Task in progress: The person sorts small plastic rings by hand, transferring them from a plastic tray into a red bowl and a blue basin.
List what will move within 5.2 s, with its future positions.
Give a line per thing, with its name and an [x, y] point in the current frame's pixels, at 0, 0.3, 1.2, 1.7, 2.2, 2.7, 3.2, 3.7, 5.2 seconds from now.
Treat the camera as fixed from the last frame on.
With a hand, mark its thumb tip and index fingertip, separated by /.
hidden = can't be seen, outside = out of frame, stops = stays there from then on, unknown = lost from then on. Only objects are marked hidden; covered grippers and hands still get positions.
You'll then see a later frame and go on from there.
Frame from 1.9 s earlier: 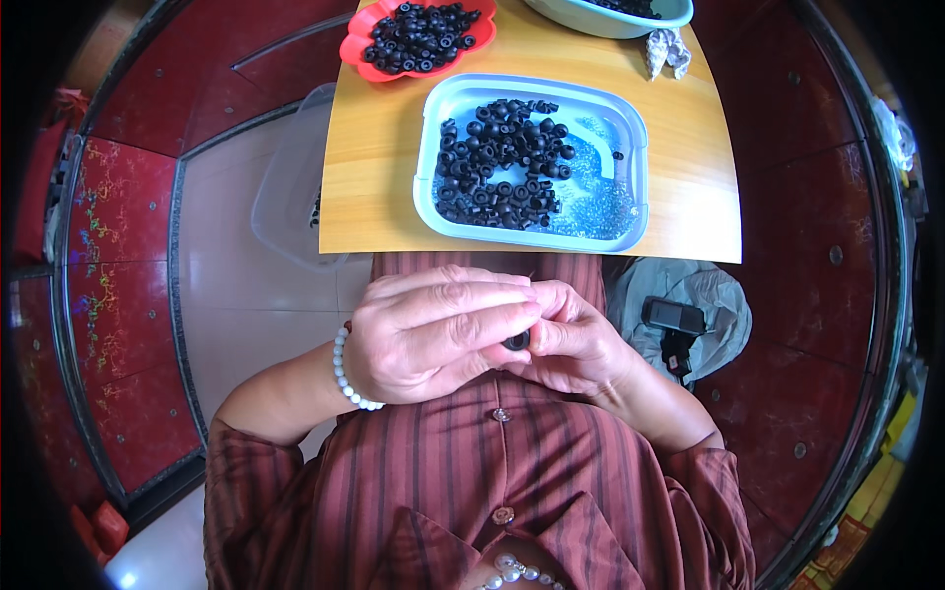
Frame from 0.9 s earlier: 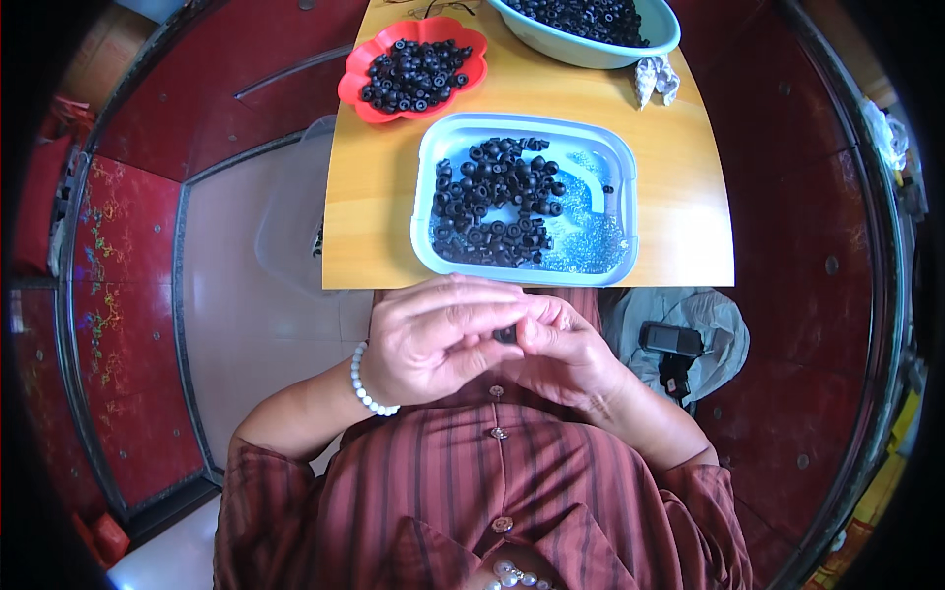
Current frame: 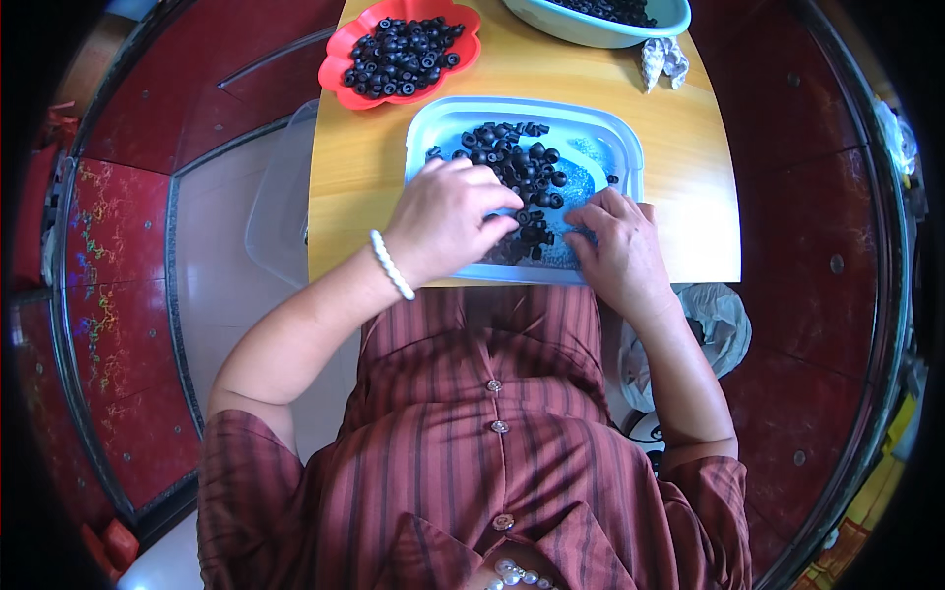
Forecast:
black plastic ring: hidden hidden [510, 218] [515, 283] [511, 287] [506, 344] [472, 278] [477, 302] [455, 210]
left hand: [506, 214]/[510, 201] [524, 227]/[530, 213] [512, 233]/[518, 195] [498, 282]/[516, 248] [494, 290]/[510, 262] [497, 338]/[509, 324] [445, 280]/[468, 251] [452, 308]/[475, 267] [451, 213]/[459, 195]
right hand: [580, 231]/[582, 226] [585, 222]/[586, 215] [578, 215]/[574, 209] [546, 285]/[536, 273] [543, 283]/[540, 276] [509, 359]/[526, 334] [552, 200]/[541, 193] [544, 265]/[525, 257] [588, 214]/[587, 198]

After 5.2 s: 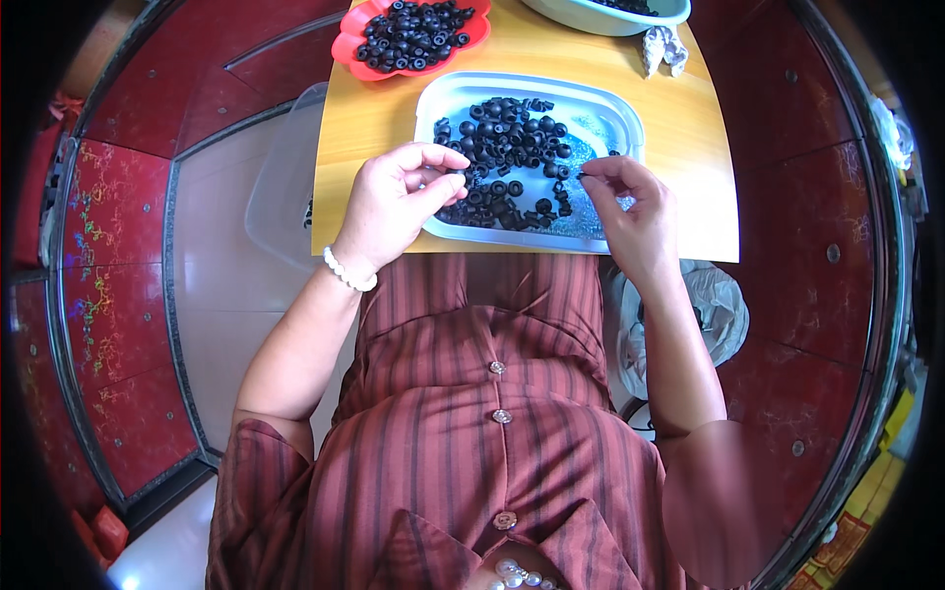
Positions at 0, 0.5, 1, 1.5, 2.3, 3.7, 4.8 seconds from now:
black plastic ring: [462, 176] [478, 206] [492, 221] [527, 239] [517, 247] hidden [492, 275]
left hand: [459, 178]/[466, 162] [470, 204]/[481, 191] [480, 217]/[495, 199] [504, 235]/[531, 211] [500, 250]/[516, 222] unknown
right hand: [591, 183]/[590, 168] [583, 188]/[582, 187] [585, 188]/[591, 185] [551, 238]/[554, 228] [556, 254]/[550, 235] [540, 190]/[548, 188] [538, 266]/[527, 251]

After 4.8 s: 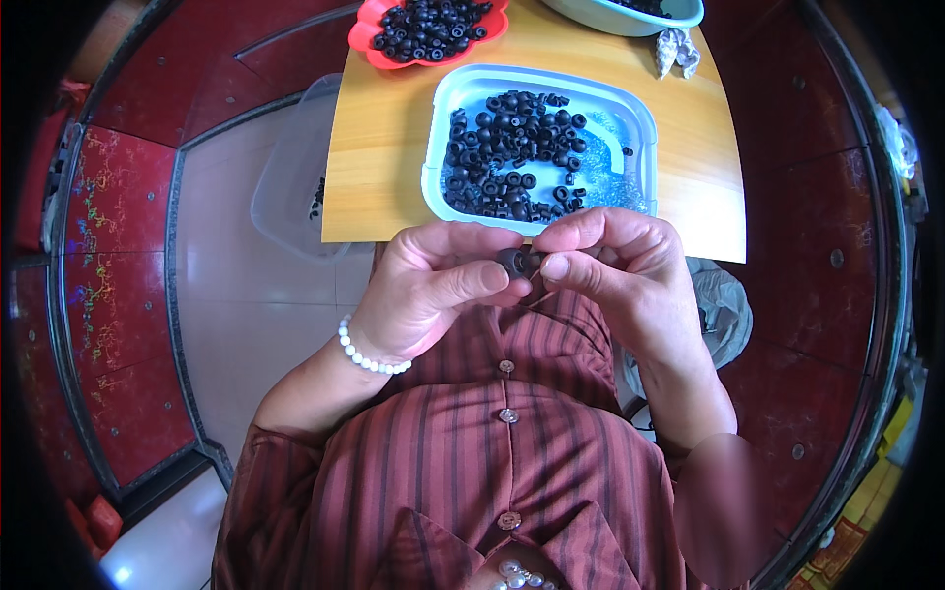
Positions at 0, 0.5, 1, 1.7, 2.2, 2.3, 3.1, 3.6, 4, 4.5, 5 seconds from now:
black plastic ring: [512, 263] [512, 268] [514, 297] [509, 339] [515, 342] [511, 337] [528, 261] [386, 17] hidden hidden hidden
small black plastic plug: [536, 261] [535, 267] [538, 298] [530, 341] [528, 343] [525, 337] hidden hidden hidden hidden hidden
left hand: [492, 272]/[510, 230] [502, 279]/[512, 241] [508, 306]/[520, 270] [494, 366]/[520, 318] [511, 356]/[525, 313] [512, 354]/[525, 312] [533, 268]/[537, 234] [399, 10]/outside [551, 165]/[563, 151] [551, 181]/[561, 162] [579, 173]/[580, 168]
right hand: [560, 254]/[549, 239] [556, 263]/[548, 252] [554, 295]/[526, 268] [550, 341]/[511, 310] [539, 346]/[504, 314] [538, 338]/[504, 309] [550, 260]/[522, 253] [599, 179]/[601, 172] [610, 177]/[608, 171] [625, 165]/[620, 161] [607, 160]/[601, 154]

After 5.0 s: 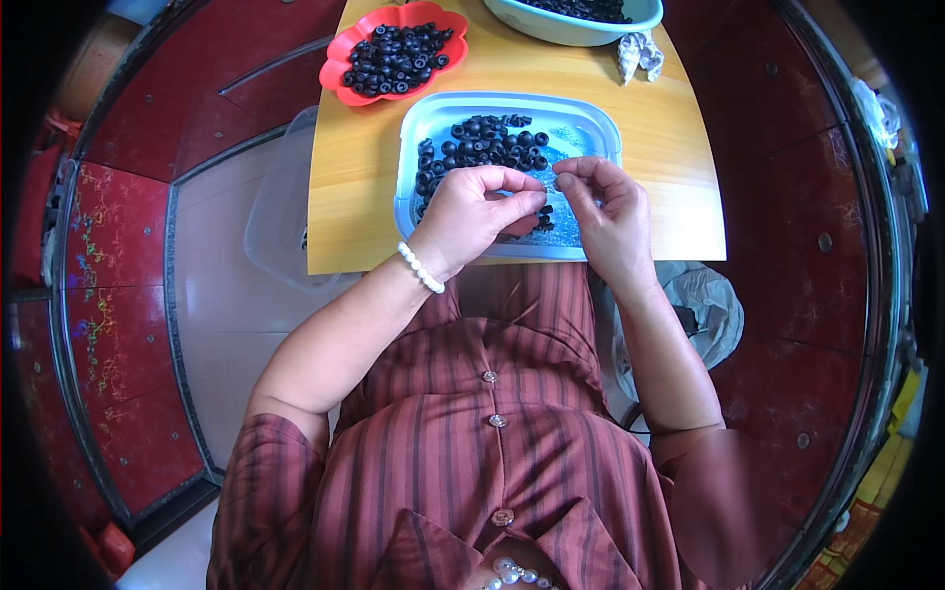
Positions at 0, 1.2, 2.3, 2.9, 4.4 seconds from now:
black plastic ring: hidden [503, 242] [485, 291] [442, 239] [480, 268]
left hand: [541, 191]/[544, 185] [479, 240]/[505, 215] [472, 282]/[493, 272] [418, 240]/[445, 213] [475, 279]/[488, 241]
right hand: [570, 175]/[564, 169] [535, 239]/[541, 235] [501, 292]/[508, 285] [549, 202]/[546, 195] [517, 274]/[509, 255]

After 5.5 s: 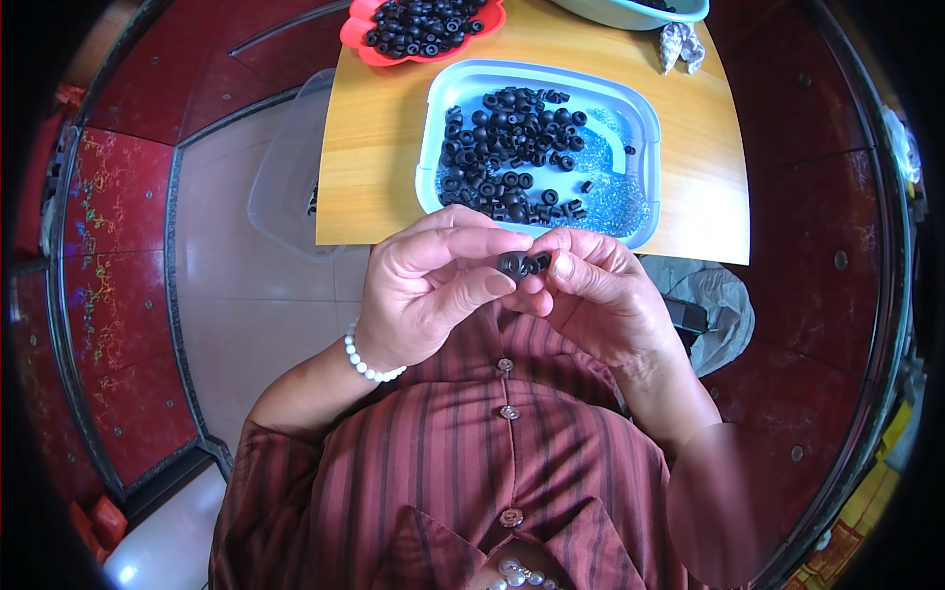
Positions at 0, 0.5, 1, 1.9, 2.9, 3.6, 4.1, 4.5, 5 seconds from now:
black plastic ring: [512, 265] [510, 257] [513, 265] [511, 304] hidden hidden hidden hidden hidden
black plastic ring: hidden hidden hidden hidden hidden hidden [533, 198] [529, 234] [508, 280]
left hand: [511, 277]/[528, 240] [507, 273]/[519, 233] [514, 278]/[523, 237] [519, 318]/[531, 283] [554, 153]/[562, 141] [564, 168]/[566, 156] [510, 195]/[541, 166] [516, 236]/[530, 210] [488, 261]/[514, 256]
right hand: [570, 252]/[539, 244] [571, 252]/[547, 246] [564, 258]/[545, 248] [537, 290]/[506, 280] [602, 177]/[606, 176] [617, 175]/[621, 166] [592, 227]/[591, 213] [555, 249]/[566, 239] [529, 283]/[536, 258]

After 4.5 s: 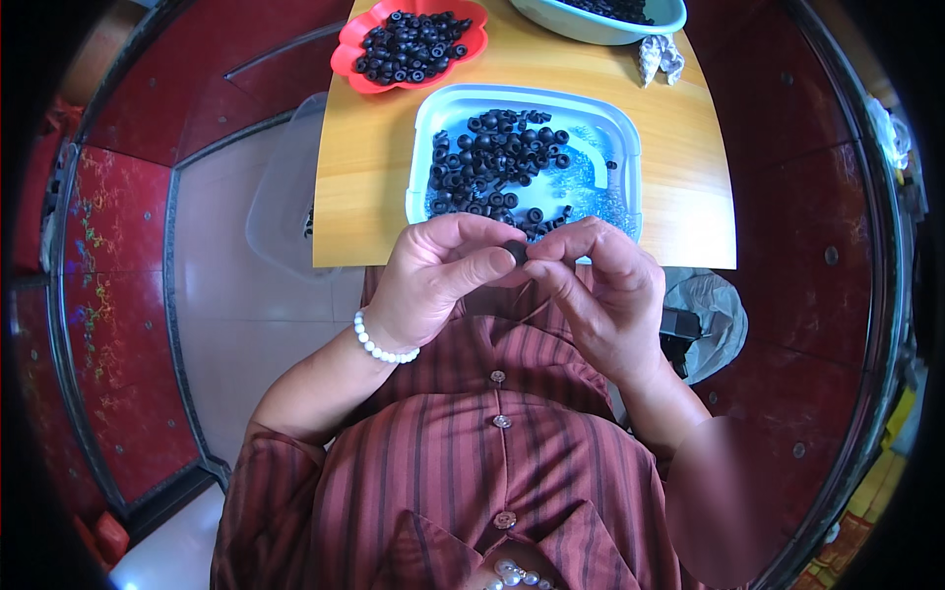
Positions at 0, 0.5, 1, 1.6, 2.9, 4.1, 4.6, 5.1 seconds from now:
black plastic ring: [514, 252] [497, 296] [473, 241] [499, 256] [513, 273] [504, 307] [516, 281] [510, 291]
small black plastic plug: hidden hidden hidden [539, 248] [532, 273] [520, 301] hidden hidden
left hand: [501, 254]/[514, 229] [477, 279]/[502, 273] [446, 229]/[482, 220] [466, 243]/[502, 223] [491, 272]/[513, 238] [510, 334]/[517, 288] [518, 301]/[519, 264] [512, 314]/[503, 275]
right hand: [538, 265]/[549, 255] [516, 298]/[522, 274] [580, 202]/[577, 200] [563, 241]/[554, 231] [556, 257]/[546, 258] [540, 293]/[504, 292] [539, 279]/[528, 268] [547, 273]/[523, 279]

